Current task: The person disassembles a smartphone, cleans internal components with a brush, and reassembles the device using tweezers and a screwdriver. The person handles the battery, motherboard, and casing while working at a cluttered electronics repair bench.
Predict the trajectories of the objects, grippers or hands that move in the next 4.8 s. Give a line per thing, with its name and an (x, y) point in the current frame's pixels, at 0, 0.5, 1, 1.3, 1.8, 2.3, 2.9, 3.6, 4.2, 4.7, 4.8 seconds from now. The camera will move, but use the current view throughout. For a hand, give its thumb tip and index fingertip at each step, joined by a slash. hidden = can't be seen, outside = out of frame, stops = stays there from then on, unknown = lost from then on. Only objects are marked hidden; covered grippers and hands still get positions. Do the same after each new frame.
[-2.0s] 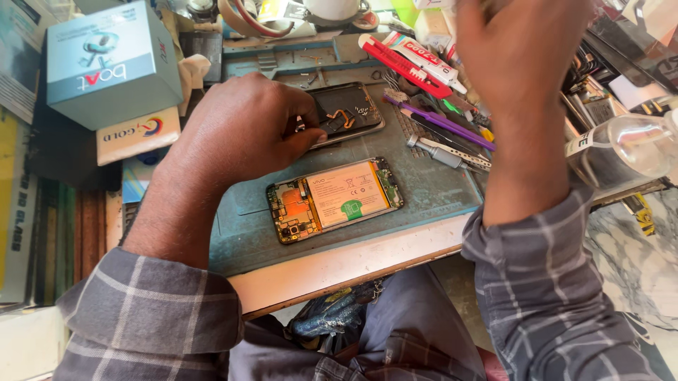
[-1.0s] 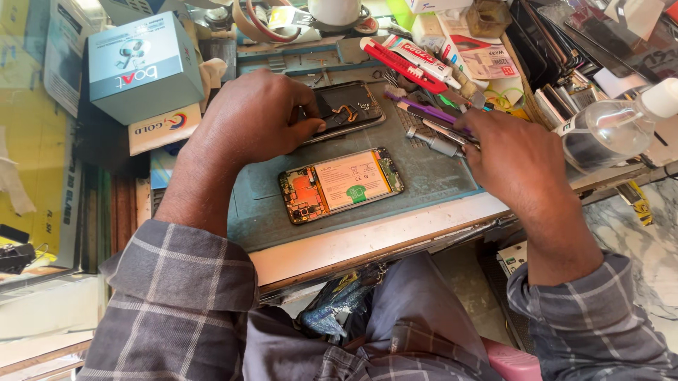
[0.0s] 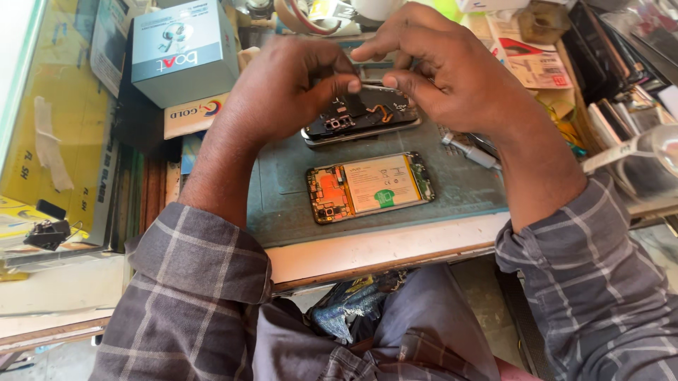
perforated metal tweezers: (375, 86) (375, 65) (366, 102) (344, 109) (341, 114) (341, 118) (339, 120) (337, 129) (335, 125) (332, 127) (332, 130)
left hand: (361, 84)/(349, 79) (351, 62)/(339, 67) (301, 158)/(298, 158) (300, 169)/(292, 166) stops
right hand: (387, 83)/(368, 60) (383, 97)/(398, 88) (348, 140)/(350, 124) (338, 145)/(339, 134) (337, 148)/(340, 138) (334, 155)/(338, 145) (333, 152)/(336, 144) (332, 158)/(335, 149) (330, 156)/(332, 147) (330, 161)/(336, 148) (330, 166)/(336, 153)

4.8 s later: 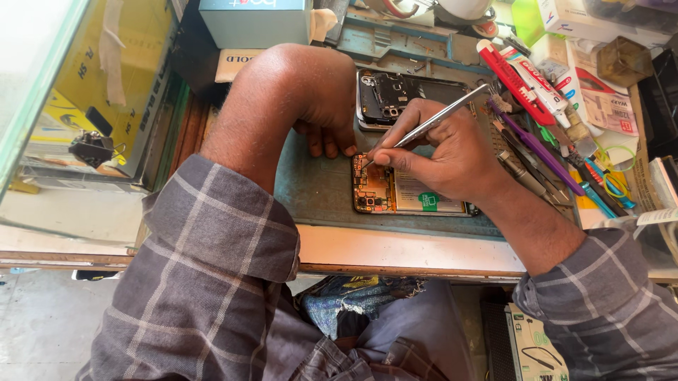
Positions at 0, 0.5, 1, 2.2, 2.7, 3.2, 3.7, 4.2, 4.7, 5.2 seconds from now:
perforated metal tweezers: (427, 124) (427, 123) (425, 122) (426, 123) (427, 132) (443, 124) (437, 130) (453, 116) (462, 110) (474, 102)
left hand: (348, 155)/(336, 149) (351, 162)/(332, 152) (350, 162)/(334, 153) (350, 160)/(338, 151) (350, 160)/(337, 151) (350, 162)/(336, 153) (351, 160)/(339, 151) (353, 161)/(344, 152) (368, 154)/(350, 151) (381, 158)/(350, 151)
right hand: (381, 158)/(392, 147) (379, 156)/(388, 149) (378, 158)/(387, 150) (381, 167)/(391, 155) (381, 172)/(391, 160) (389, 163)/(404, 151) (386, 171)/(399, 161) (396, 149)/(409, 139) (410, 140)/(427, 130) (425, 133)/(440, 125)

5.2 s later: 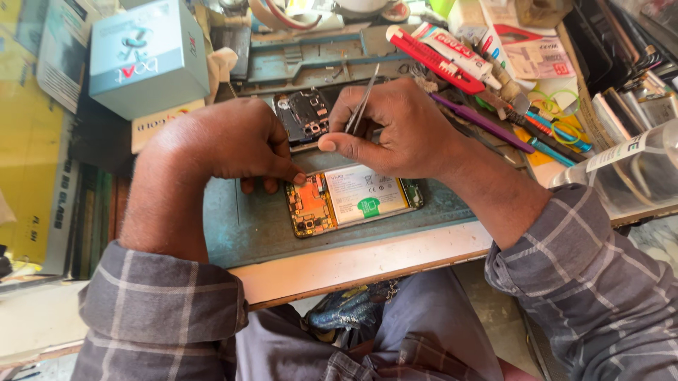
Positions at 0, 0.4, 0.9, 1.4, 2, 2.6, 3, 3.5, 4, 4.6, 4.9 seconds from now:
perforated metal tweezers: (363, 104) (358, 91) (388, 68) (430, 22) (396, 59) (381, 69) (379, 77) (378, 80) (378, 76) (376, 85) (374, 90)
left hand: (304, 178)/(274, 180) (309, 170)/(281, 165) (350, 179)/(338, 152) (323, 112)/(311, 106) (301, 124)/(290, 92) (302, 135)/(285, 90) (293, 121)/(292, 81) (293, 119)/(294, 75) (288, 107)/(290, 67) (280, 97)/(288, 65) (292, 109)/(286, 84)
right hand: (326, 148)/(341, 134) (337, 128)/(359, 128) (376, 88)/(407, 103) (410, 24)/(402, 50) (375, 62)/(384, 64) (366, 79)/(379, 73) (361, 88)/(374, 78) (362, 90)/(376, 82) (362, 89)/(381, 84) (362, 97)/(369, 85) (362, 100)/(372, 90)

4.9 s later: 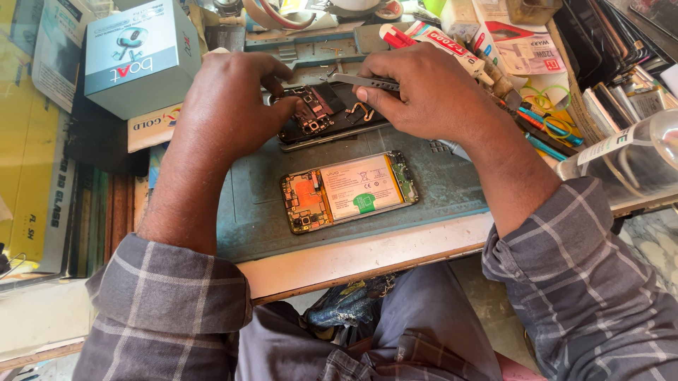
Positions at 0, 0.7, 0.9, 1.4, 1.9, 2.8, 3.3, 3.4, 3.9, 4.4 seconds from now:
opened smartphone with exposed battery: (350, 193) (361, 189) (362, 188) (349, 179) (346, 119) (327, 135) (322, 139) (321, 140) (319, 142) (317, 144)
perforated metal tweezers: (372, 83) (385, 66) (387, 62) (418, 40) outside (448, 27) (435, 42) (436, 34) (445, 35) (426, 48)
left hand: (291, 104)/(284, 79) (377, 231)/(364, 158) (371, 222)/(353, 160) (353, 215)/(352, 128) (357, 165)/(350, 63) (340, 184)/(331, 118) (330, 186)/(328, 122) (329, 185)/(330, 117) (326, 187)/(335, 119) (325, 189)/(330, 127)
right hand: (360, 93)/(369, 83) (368, 75)/(391, 69) (367, 72)/(390, 70) outside/(417, 22) outside/(426, 0) (407, 74)/(405, 64) (402, 89)/(397, 74) (408, 79)/(399, 66) (397, 97)/(390, 77) (379, 111)/(379, 91)

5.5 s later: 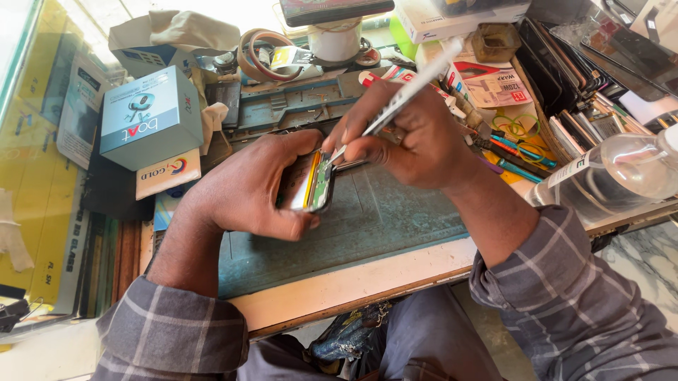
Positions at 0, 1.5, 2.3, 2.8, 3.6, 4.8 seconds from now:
opened smartphone with exposed battery: (305, 182) (302, 181) (301, 176) (299, 182) (272, 135) (290, 144)
perforated metal tweezers: (396, 103) (389, 112) (404, 104) (380, 106) (342, 199) (355, 208)
purple toothbrush: (493, 167) (493, 167) (493, 167) (493, 167) (493, 167) (388, 87)
left hand: (312, 223)/(309, 170) (308, 226)/(311, 172) (309, 222)/(310, 166) (305, 227)/(311, 167) (298, 182)/(290, 85) (291, 190)/(294, 99)
right hand: (353, 158)/(354, 138) (353, 151)/(351, 136) (364, 146)/(362, 134) (361, 132)/(353, 140) (353, 218)/(372, 194) (394, 100)/(396, 95)

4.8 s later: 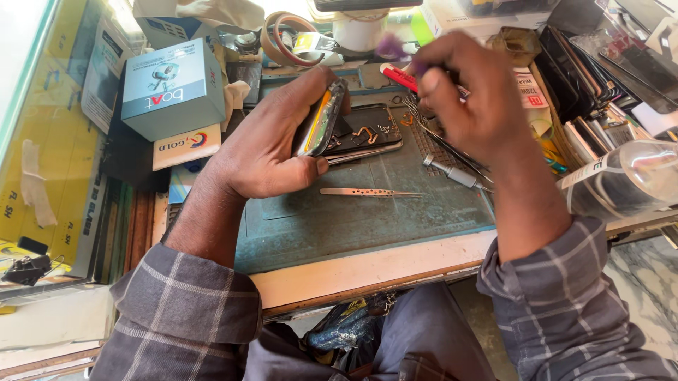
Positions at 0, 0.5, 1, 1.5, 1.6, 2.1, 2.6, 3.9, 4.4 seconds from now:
opened smartphone with exposed battery: (319, 121) (314, 132) (316, 129) (317, 129) (318, 131) (315, 134) stops
purple toothbrush: (426, 69) (384, 122) (385, 124) (388, 113) (388, 111) (384, 119) (378, 128) (379, 118) (379, 119)
left hand: (316, 166)/(326, 77) (319, 167)/(326, 83) (318, 163)/(323, 87) (316, 168)/(324, 83) (318, 169)/(324, 80) (321, 171)/(326, 98) (316, 172)/(322, 91) (319, 172)/(328, 91) (320, 174)/(330, 87)
right hand: (425, 85)/(426, 82) (375, 115)/(387, 112) (373, 120)/(382, 118) (375, 118)/(385, 116) (376, 116)/(385, 115) (373, 120)/(381, 119) (367, 122)/(379, 120) (372, 129)/(380, 126) (369, 134)/(376, 128)

